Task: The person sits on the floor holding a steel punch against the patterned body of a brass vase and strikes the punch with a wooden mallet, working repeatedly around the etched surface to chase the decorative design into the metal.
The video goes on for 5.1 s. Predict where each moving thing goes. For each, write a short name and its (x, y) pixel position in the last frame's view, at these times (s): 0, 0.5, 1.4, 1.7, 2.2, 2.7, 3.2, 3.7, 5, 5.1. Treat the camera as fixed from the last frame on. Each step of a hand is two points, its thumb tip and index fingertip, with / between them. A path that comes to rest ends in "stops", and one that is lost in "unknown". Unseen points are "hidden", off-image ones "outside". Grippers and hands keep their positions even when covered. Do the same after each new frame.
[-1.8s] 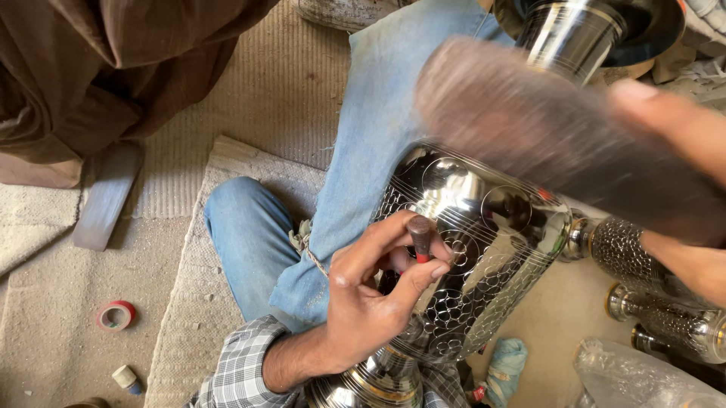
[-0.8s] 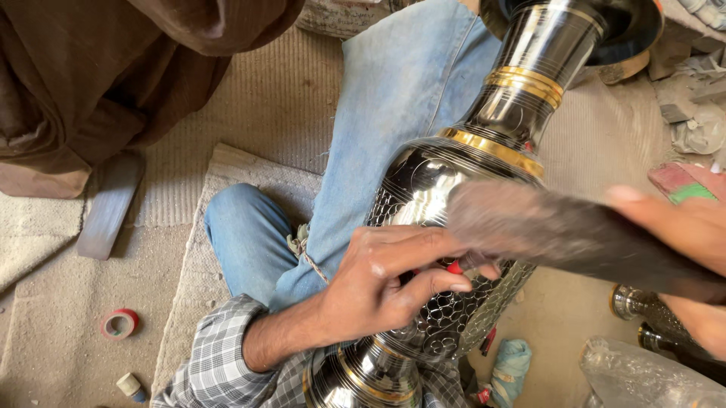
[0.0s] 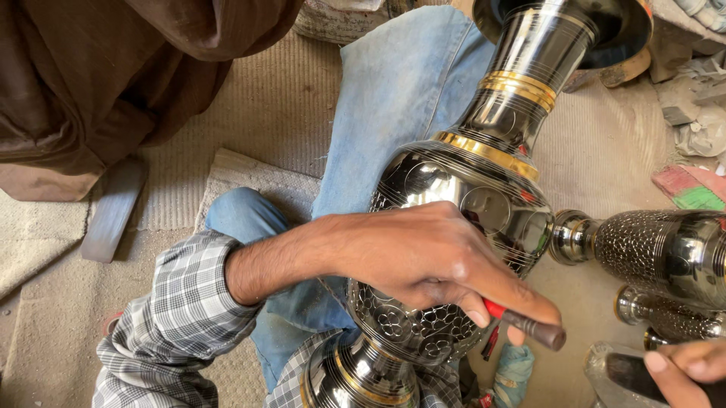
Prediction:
steel punch with red band: (517, 322) (515, 303) (397, 242) (418, 246) (456, 267) (495, 271) (516, 342) (488, 277) (451, 255) (458, 263)
dark wooden mallet: (641, 376) (696, 342) (538, 153) (528, 193) (579, 269) (638, 306) (600, 370) (667, 312) (583, 237) (574, 229)
left hand: (465, 302)/(551, 308) (449, 286)/(532, 278) (428, 259)/(395, 222) (435, 265)/(416, 222) (454, 286)/(476, 240) (484, 298)/(534, 262) (456, 304)/(563, 339) (451, 287)/(501, 253) (452, 277)/(461, 240) (456, 283)/(475, 248)
right hand: (638, 347)/(660, 344) (631, 320)/(653, 329) (621, 204)/(587, 139) (607, 230)/(573, 170) (623, 283)/(617, 240) (586, 334)/(610, 316) (594, 345)/(620, 355) (614, 318)/(629, 316) (626, 249)/(649, 184) (614, 266)/(649, 210)

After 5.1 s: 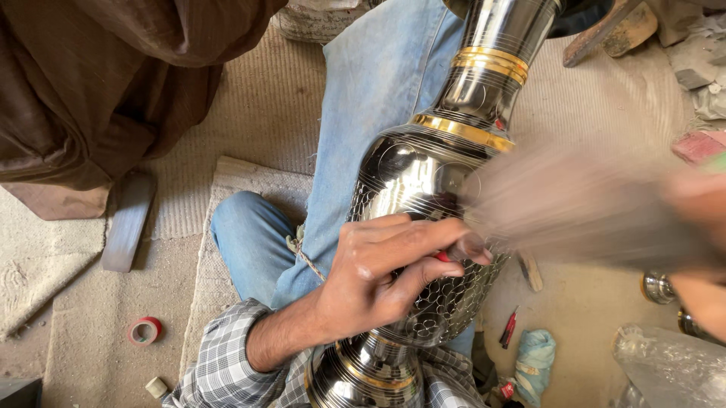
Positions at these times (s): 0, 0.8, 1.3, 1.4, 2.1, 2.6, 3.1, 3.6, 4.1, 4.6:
steel punch with red band: (457, 250) (326, 237) (392, 235) (413, 228) (432, 255) (466, 267) (506, 280) (512, 257) (483, 262) (489, 270)
dark wooden mallet: (590, 210) (578, 363) (578, 299) (579, 275) (610, 212) (585, 236) (596, 244) (648, 238) outside (563, 250)
large etched vase with gold bands: (433, 204) (441, 224) (470, 228) stops
left hand: (457, 271)/(472, 233) (348, 251)/(337, 220) (414, 259)/(394, 208) (436, 253)/(414, 199) (463, 264)/(420, 233) (477, 274)/(449, 247) (517, 286)/(529, 242) (519, 281)/(533, 228) (486, 281)/(483, 247) (473, 286)/(442, 270)
right hand: (639, 245)/(668, 182) (504, 316)/(616, 335) (480, 312)/(528, 275) (501, 317)/(540, 276) (706, 248)/(684, 212) outside/(693, 217) (706, 284)/(702, 233) (694, 308)/outside (720, 264)/(683, 222) (715, 252)/(647, 210)

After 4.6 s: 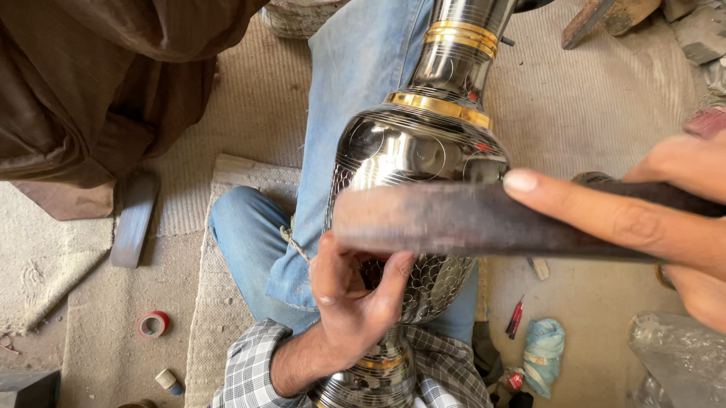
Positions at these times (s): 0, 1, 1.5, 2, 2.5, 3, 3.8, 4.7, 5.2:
steel punch with red band: (412, 232) (418, 244) (444, 246) outside (464, 324) (417, 219) (461, 238) (451, 244) (492, 272)
dark wooden mallet: (499, 219) (525, 217) (548, 204) (563, 323) (561, 328) (596, 254) (644, 181) (569, 211) (649, 258)
large etched vase with gold bands: (417, 168) (417, 168) (417, 168) (417, 212) (420, 208) (432, 206) stops
left hand: (409, 251)/(377, 236) (431, 245)/(429, 207) (449, 274)/(466, 240) outside outside (426, 247)/(418, 188) (450, 260)/(470, 213) (441, 260)/(452, 209) (467, 287)/(506, 247)
right hand: (630, 210)/(557, 174) (628, 250)/(579, 205) (603, 253)/(613, 188) (468, 287)/(561, 282) (460, 289)/(532, 278) (512, 299)/(553, 252) (607, 269)/(616, 250) (630, 267)/(631, 205) (593, 321)/(613, 309)

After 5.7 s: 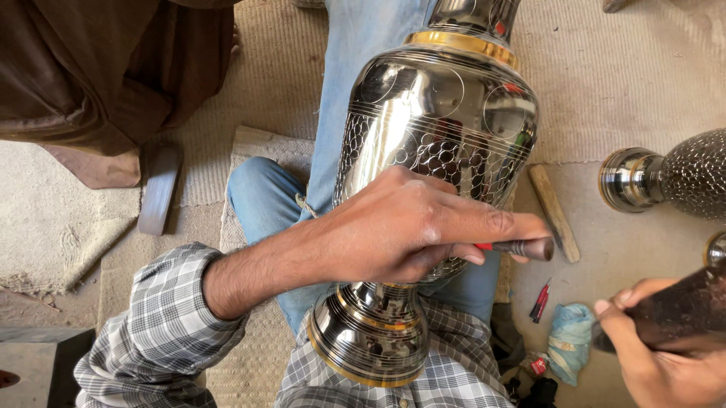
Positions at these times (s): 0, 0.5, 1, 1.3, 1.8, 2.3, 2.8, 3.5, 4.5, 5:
steel punch with red band: (515, 247) (516, 289) (480, 188) (498, 211) (470, 198) (412, 198) (439, 205) (508, 233) (503, 315) (489, 212)
dark wooden mallet: (675, 315) (660, 352) (655, 294) (659, 312) (637, 167) (552, 127) (591, 177) (720, 244) (624, 355) (691, 259)
left hand: (459, 256)/(547, 219) (467, 280)/(556, 287) (472, 224)/(508, 156) (475, 235)/(520, 181) (457, 218)/(475, 167) (430, 213)/(403, 176) (442, 216)/(432, 171) (482, 249)/(529, 215) (472, 310)/(547, 346) (466, 228)/(511, 172)
right hand: (609, 301)/(627, 314) (572, 318)/(589, 325) (581, 294)/(653, 286) (646, 286)/(646, 283) (653, 245)/(684, 182) (644, 176)/(660, 117) (650, 180)/(671, 147) (638, 298)/(658, 293) (594, 307)/(629, 325) (610, 276)/(679, 269)

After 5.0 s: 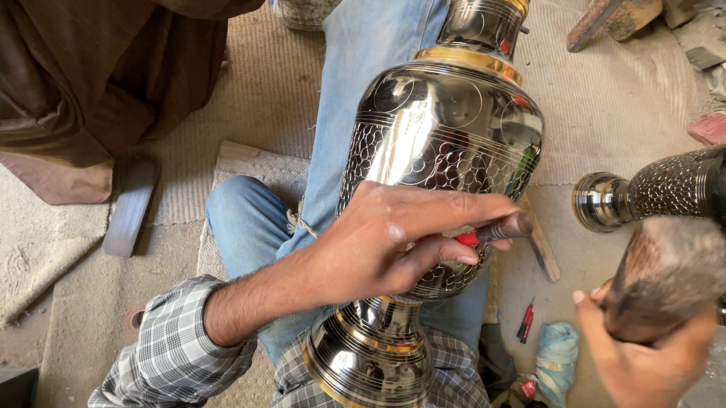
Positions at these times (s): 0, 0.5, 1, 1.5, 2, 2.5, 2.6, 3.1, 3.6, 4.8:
steel punch with red band: (492, 231) (489, 227) (423, 224) (468, 236) (513, 270) (519, 309) (511, 316) (517, 332) (510, 296) (494, 316)
dark wooden mallet: (664, 278) (698, 207) (568, 166) (600, 217) (699, 299) (676, 362) (605, 343) (613, 382) (503, 308) (561, 336)
left hand: (467, 248)/(515, 192) (467, 249)/(500, 194) (433, 237)/(422, 193) (460, 250)/(478, 199) (462, 273)/(532, 241) (461, 289)/(552, 300) (469, 298)/(553, 312) (482, 314)/(551, 361) (472, 311)/(561, 303) (473, 297)/(551, 325)
right hand: (592, 296)/(654, 288) (639, 265)/(660, 255) (625, 178)/(620, 165) (658, 266)/(652, 252) (643, 305)/(660, 325) (607, 318)/(634, 325) (599, 337)/(641, 329) (546, 325)/(574, 333) (456, 300)/(524, 285) (540, 332)/(575, 344)

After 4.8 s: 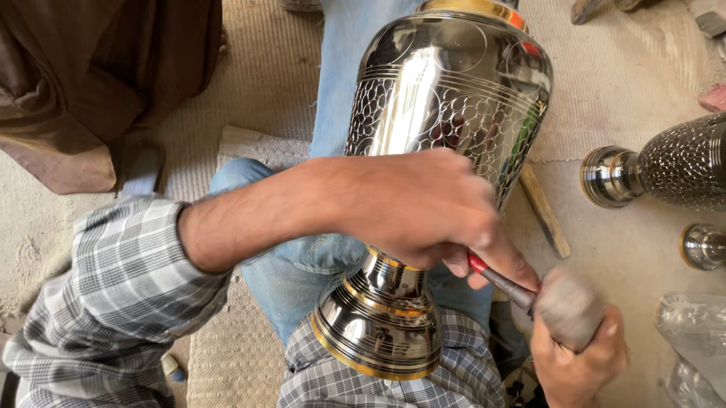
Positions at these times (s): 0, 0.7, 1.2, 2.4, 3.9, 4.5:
steel punch with red band: (503, 282) (415, 198) (483, 221) (508, 292) (468, 229) (498, 301)
dark wooden mallet: (569, 308) (678, 137) (626, 217) (627, 360) (597, 223) (625, 359)
left hand: (480, 265)/(560, 286) (432, 211)/(415, 171) (468, 238)/(501, 190) (475, 290)/(557, 296) (449, 247)/(475, 212) (442, 278)/(526, 294)
right hand: (548, 306)/(584, 314) (636, 244)/(629, 218) (639, 281)/(645, 261) (559, 318)/(587, 327) (619, 280)/(624, 273) (549, 302)/(593, 306)

